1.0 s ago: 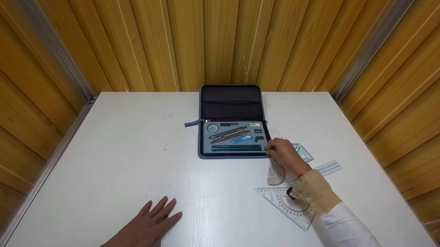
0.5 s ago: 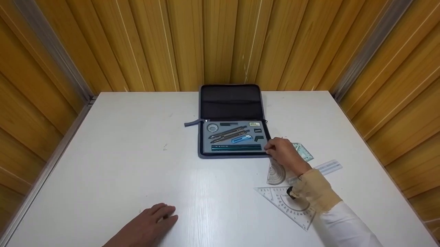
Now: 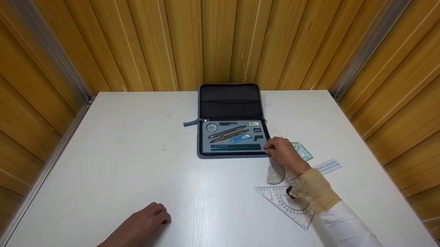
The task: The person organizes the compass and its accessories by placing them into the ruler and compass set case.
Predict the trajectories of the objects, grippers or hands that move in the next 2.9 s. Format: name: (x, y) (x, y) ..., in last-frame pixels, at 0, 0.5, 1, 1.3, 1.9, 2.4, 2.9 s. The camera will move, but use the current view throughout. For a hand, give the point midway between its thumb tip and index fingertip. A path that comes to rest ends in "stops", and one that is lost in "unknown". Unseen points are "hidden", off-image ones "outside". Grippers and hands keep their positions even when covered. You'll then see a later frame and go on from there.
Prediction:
small dark pencil lead case: (165, 222) (173, 205) (195, 162) (205, 151) (215, 128) (223, 121) hidden
left hand: (173, 237) (176, 207) (201, 166) (211, 155) (221, 131) (230, 123) (238, 122)

